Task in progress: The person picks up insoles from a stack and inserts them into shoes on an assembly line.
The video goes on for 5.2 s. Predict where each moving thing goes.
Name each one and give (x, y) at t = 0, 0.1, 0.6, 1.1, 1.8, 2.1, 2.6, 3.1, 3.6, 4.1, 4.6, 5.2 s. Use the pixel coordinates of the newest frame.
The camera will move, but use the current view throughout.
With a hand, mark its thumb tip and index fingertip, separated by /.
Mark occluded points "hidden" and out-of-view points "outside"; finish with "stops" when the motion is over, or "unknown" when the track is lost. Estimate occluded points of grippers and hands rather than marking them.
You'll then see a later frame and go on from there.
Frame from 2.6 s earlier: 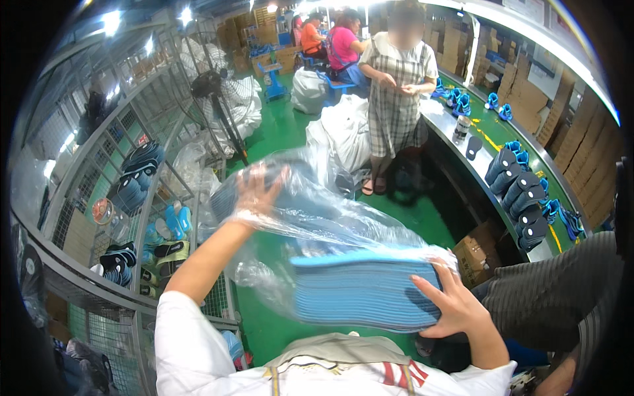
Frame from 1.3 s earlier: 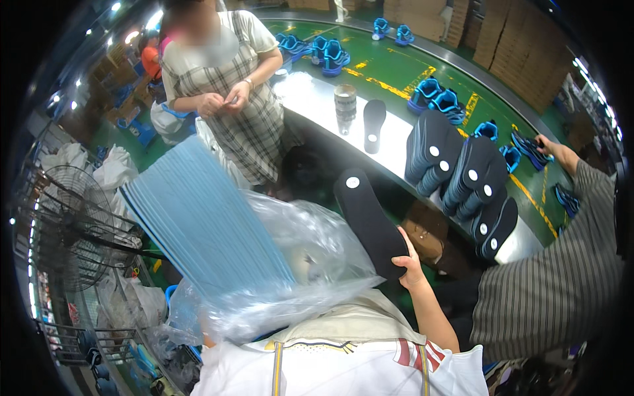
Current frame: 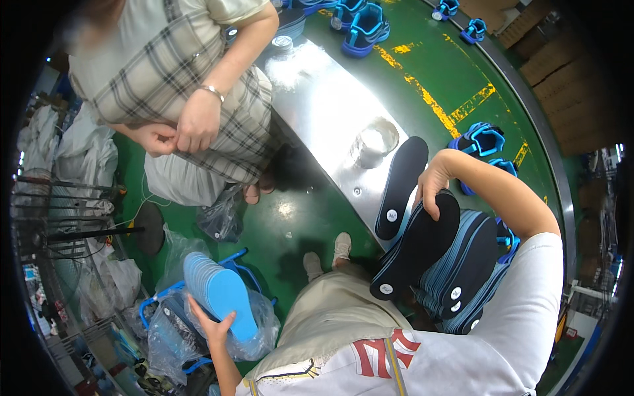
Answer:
stack of black and blue insoles: (416, 246) (425, 243) (413, 233) (422, 235) (407, 243) (417, 245) (419, 248) (454, 265) (414, 265) (427, 257) (434, 269) (447, 304)
stack of black and blue insoles: (220, 292) (230, 293) (266, 245) (352, 252) (352, 244) (381, 245) (394, 241) (407, 265) (369, 260) (413, 244) (428, 247) (396, 303)
small clear plastic bag: (253, 332) (260, 335) (301, 296) (288, 304) (302, 306) (326, 308) (336, 307) (353, 330) (329, 333) (370, 318) (367, 322) (291, 366)
left hand: (230, 314)/(190, 295) (235, 321)/(218, 287) (247, 279)/(269, 249) (324, 261)/(346, 260) (327, 234)/(361, 235) (350, 226)/(385, 231) (367, 215)/(403, 219) (386, 253)/(422, 253) (356, 250)/(395, 237) (391, 221)/(418, 206) (413, 236)/(423, 235) (359, 307)/(366, 305)
right hand: (439, 219)/(420, 218) (447, 212)/(427, 216) (439, 207)/(417, 192) (411, 251)/(443, 242) (402, 258)/(429, 251) (420, 266)/(426, 259) (425, 267)/(421, 255) (442, 323)/(454, 306) (435, 213)/(434, 195) (470, 205)/(449, 198) (472, 212)/(462, 203) (501, 343)/(468, 213)

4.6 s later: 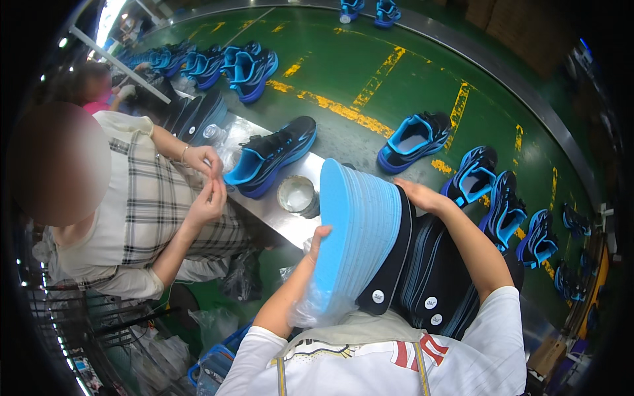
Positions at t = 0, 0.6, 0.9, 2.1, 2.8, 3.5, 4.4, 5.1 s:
stack of black and blue insoles: (398, 249) (394, 279) stops
stack of black and blue insoles: (355, 233) (301, 280) (314, 284) (345, 251) stops
small clear plastic bag: (319, 309) (267, 352) (270, 351) (263, 270) (255, 395) hidden (199, 322) (222, 346)
clear plastic bag with handles: (213, 325) (213, 325) (213, 325) (213, 325) (213, 325) (223, 334) (215, 289) (242, 327)
left hand: (327, 229)/(350, 224) (304, 297)/(318, 295) (280, 292)/(292, 294) (289, 278)/(289, 285) outside outside (187, 323)/(190, 321) (220, 348)/(221, 343)
right hand: (396, 184)/(393, 180) (356, 296)/(283, 199) (348, 271)/(310, 209) (368, 178)/(366, 151) (275, 388)/(274, 385) (206, 323)/(206, 303) (198, 358)/(192, 348) (231, 364)/(229, 349)

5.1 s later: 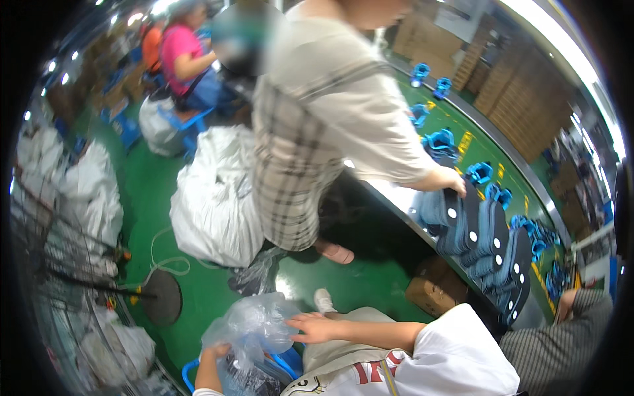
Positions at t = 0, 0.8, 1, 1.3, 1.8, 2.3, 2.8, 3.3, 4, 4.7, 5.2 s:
stack of black and blue insoles: (472, 230) (455, 217) (460, 212) (460, 209) (465, 217) (471, 215) (477, 220) stops
stack of black and blue insoles: (443, 213) (443, 213) (439, 195) (446, 209) stops
black insole with blue underside: hidden hidden hidden hidden hidden hidden hidden hidden (505, 169) (485, 171) (487, 171)
left hand: (225, 342)/(225, 338) (422, 193)/(397, 199) (438, 196)/(433, 210) (426, 188)/(411, 184) (452, 156)/(454, 154) (368, 249)/(361, 256) (401, 224)/(392, 233) (472, 175)/(469, 171) (485, 176)/(479, 171) (482, 167)/(471, 165) (483, 170)/(470, 166)
right hand: (292, 339)/(286, 321) (459, 229)/(466, 222) (452, 230)/(462, 220) (457, 228)/(464, 223) (465, 228)/(470, 225) (469, 231)/(473, 227) (464, 217)/(471, 212) (456, 219)/(464, 212) (501, 196)/(501, 198) (475, 186)/(474, 187) (478, 192)/(478, 194)

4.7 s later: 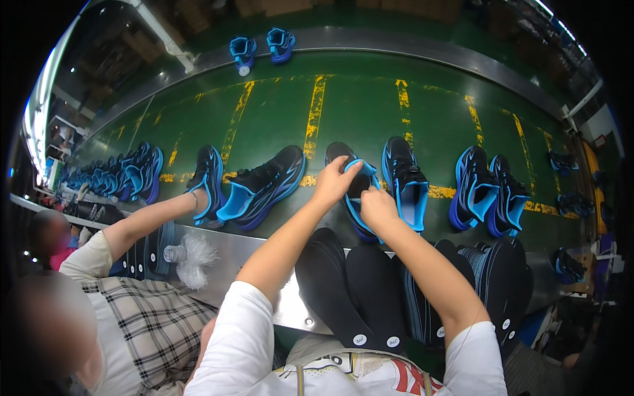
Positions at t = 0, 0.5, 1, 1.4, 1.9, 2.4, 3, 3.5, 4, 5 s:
black insole with blue underside: (361, 190) (362, 198) (361, 199) (359, 203) (362, 195) (366, 197) (370, 200) stops
black insole with blue underside: hidden hidden hidden hidden hidden hidden hidden hidden (421, 295) (440, 299)
left hand: (360, 164)/(345, 160) (364, 170)/(346, 161) (360, 169)/(344, 171) (355, 175)/(343, 170) (357, 173)/(344, 158) (353, 186)/(356, 171) (367, 197)/(369, 187) (353, 172)/(360, 159) (351, 175)/(358, 151) (341, 164)/(340, 160)
right hand: (365, 203)/(366, 202) (372, 219)/(376, 213) (360, 214)/(362, 213) (364, 219)/(366, 215) (361, 217)/(361, 214) (350, 235)/(358, 226) (388, 260)/(388, 249) (377, 241)/(379, 219) (421, 338)/(436, 320) (434, 334)/(453, 311)

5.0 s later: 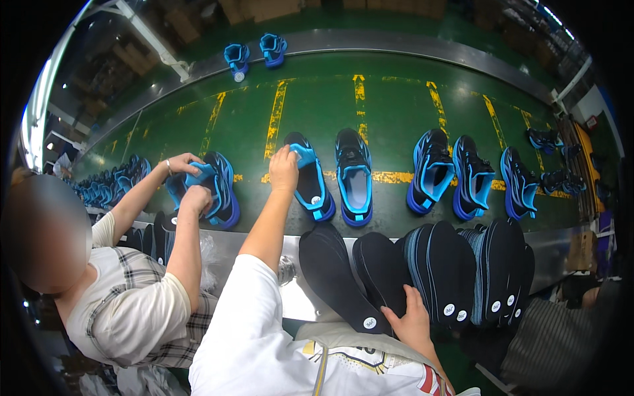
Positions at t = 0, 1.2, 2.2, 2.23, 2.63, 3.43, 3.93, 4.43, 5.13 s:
black and blue sneaker: (354, 176) (371, 183) (370, 185) (371, 185) (372, 187) (368, 192) (368, 196) (365, 199) (363, 202)
black insole with blue underside: (384, 270) (376, 184) (377, 189) (377, 190) (380, 184) (385, 174) (385, 174) (394, 208) (388, 208)
left hand: (295, 157)/(293, 154) (370, 159)/(366, 167) (367, 163)/(358, 175) (366, 163)/(358, 175) (369, 173)/(366, 162) (356, 178)/(355, 169) (383, 176)/(376, 178) (376, 217)/(380, 213) (377, 211)/(377, 209)
right hand: (387, 310)/(407, 287) (381, 198)/(385, 192) (385, 209)/(388, 208) (385, 210)/(389, 208) (385, 222)/(398, 225) (406, 227)/(407, 223) (407, 225)/(406, 217) (405, 233)/(406, 221) (403, 234)/(404, 222)

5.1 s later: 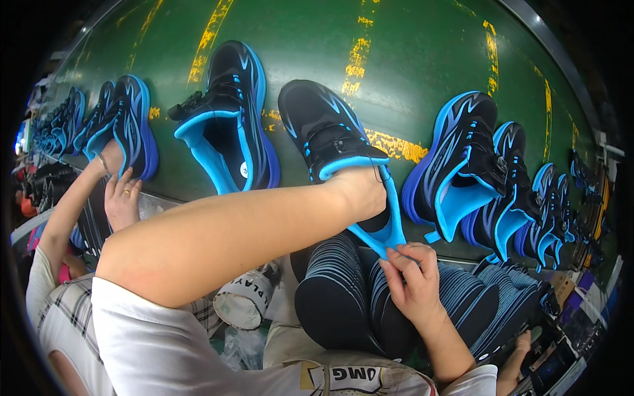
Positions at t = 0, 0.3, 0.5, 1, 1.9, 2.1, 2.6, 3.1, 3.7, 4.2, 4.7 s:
round metal tin: (245, 297) (245, 297) (245, 297) (245, 297) (286, 308) (295, 320) (318, 325) stops
black and blue sneaker: (337, 158) (335, 158) (337, 155) (359, 151) (341, 122) stops
black and blue sneaker: (453, 165) (453, 165) (453, 165) (453, 165) (453, 165) (453, 165) (453, 165) (455, 172) (445, 173) stops
black insole with blue underside: (373, 218) (374, 221) (375, 221) (371, 203) (363, 167) stops
black insole with blue underside: hidden hidden hidden hidden hidden hidden (495, 314) (529, 251) (464, 201) (460, 202) (450, 178)
left hand: (354, 202)/(356, 192) (357, 198)/(354, 190) (358, 199)/(353, 192) (393, 266)/(390, 258) (285, 293)/(280, 288) (280, 294)/(275, 286) (419, 228)/(407, 197) (492, 153)/(499, 129) (482, 147)/(458, 155) (486, 164)/(465, 144) (478, 163)/(458, 160)
right hand: (384, 265)/(391, 255) (385, 265)/(392, 255) (383, 262)/(391, 250) (390, 282)/(392, 273) (362, 350)/(381, 331) (364, 347)/(384, 327) (478, 353)/(484, 345) (505, 306)/(509, 304) (467, 225)/(467, 221) (464, 235)/(464, 228) (443, 201)/(440, 191)

